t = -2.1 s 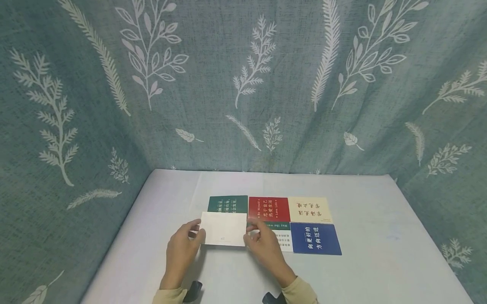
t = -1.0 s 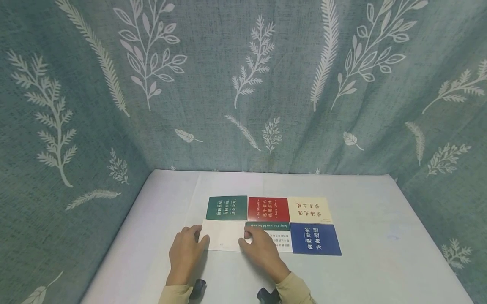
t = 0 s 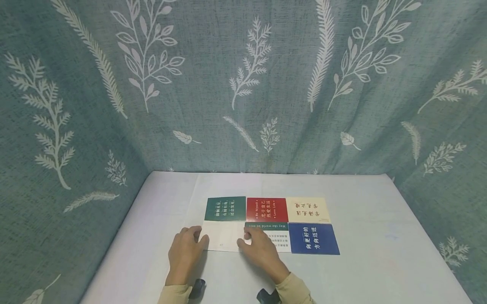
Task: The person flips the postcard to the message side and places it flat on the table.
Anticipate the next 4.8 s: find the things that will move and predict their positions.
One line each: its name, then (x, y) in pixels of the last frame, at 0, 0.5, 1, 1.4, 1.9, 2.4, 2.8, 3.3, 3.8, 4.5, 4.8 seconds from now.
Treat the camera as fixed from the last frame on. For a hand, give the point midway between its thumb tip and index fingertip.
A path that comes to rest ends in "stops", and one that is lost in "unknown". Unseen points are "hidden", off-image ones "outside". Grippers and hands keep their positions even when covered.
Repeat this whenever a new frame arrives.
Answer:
left hand: (197, 232) (201, 228) (224, 228) (235, 230) (239, 233) (241, 234) (241, 235) (241, 234) (241, 234) (240, 231) (240, 229)
right hand: (235, 237) (248, 227) (268, 226) (285, 229) (280, 233) (279, 232) (279, 231) (280, 229) (282, 227) (288, 230) (289, 230)

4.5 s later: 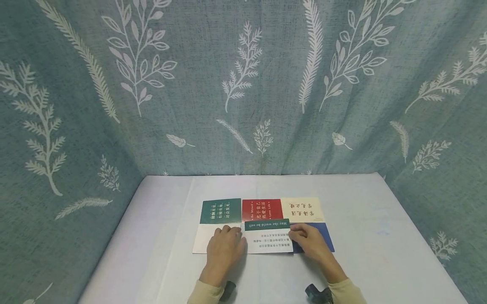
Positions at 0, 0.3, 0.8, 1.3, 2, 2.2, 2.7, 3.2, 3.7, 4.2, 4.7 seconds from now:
right hand: (283, 231) (284, 230) (282, 228) (282, 228) (282, 227) (282, 227) (283, 226) (278, 232) (276, 238) stops

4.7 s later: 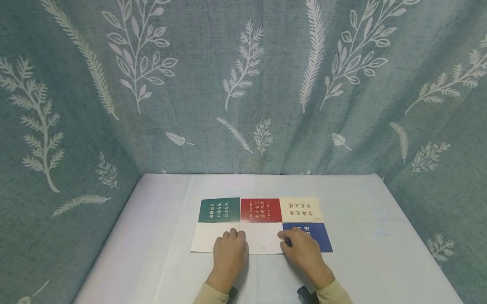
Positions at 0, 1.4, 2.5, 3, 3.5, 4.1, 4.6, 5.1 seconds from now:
left hand: (236, 240) (236, 239) (278, 237) stops
right hand: (273, 239) (278, 237) (320, 232) stops

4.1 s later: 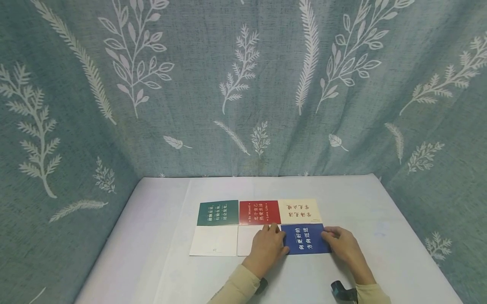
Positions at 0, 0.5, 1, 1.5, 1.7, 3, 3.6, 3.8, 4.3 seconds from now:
blue postcard with white back: (304, 239) (305, 238) (306, 238) (321, 243) (317, 245) (309, 230) (306, 230) (306, 232) (307, 236)
left hand: (279, 240) (279, 240) (278, 239) (278, 240) (278, 239) (280, 230) (276, 224) (276, 228) (279, 233)
right hand: (318, 230) (319, 227) (319, 231) (333, 235) (331, 235) (322, 228) (321, 226) (319, 226) (318, 231)

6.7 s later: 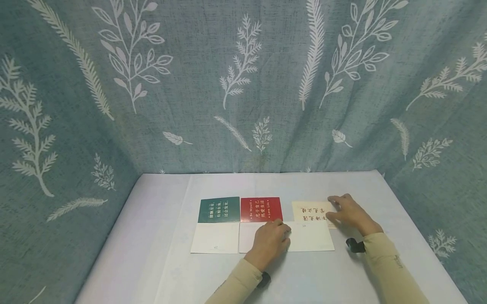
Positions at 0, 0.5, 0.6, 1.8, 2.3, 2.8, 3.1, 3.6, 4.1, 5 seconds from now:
cream postcard with calligraphy: (314, 214) (317, 210) (317, 208) (341, 203) (336, 200) (310, 210) (297, 218) (290, 228) (283, 221) (285, 224)
left hand: (281, 233) (281, 233) (281, 233) (265, 222) (254, 210) (254, 204) (258, 210) (261, 220) (257, 217) (256, 220)
right hand: (321, 206) (325, 206) (327, 205) (354, 202) (350, 199) (323, 204) (311, 211) (304, 221) (305, 218) (304, 222)

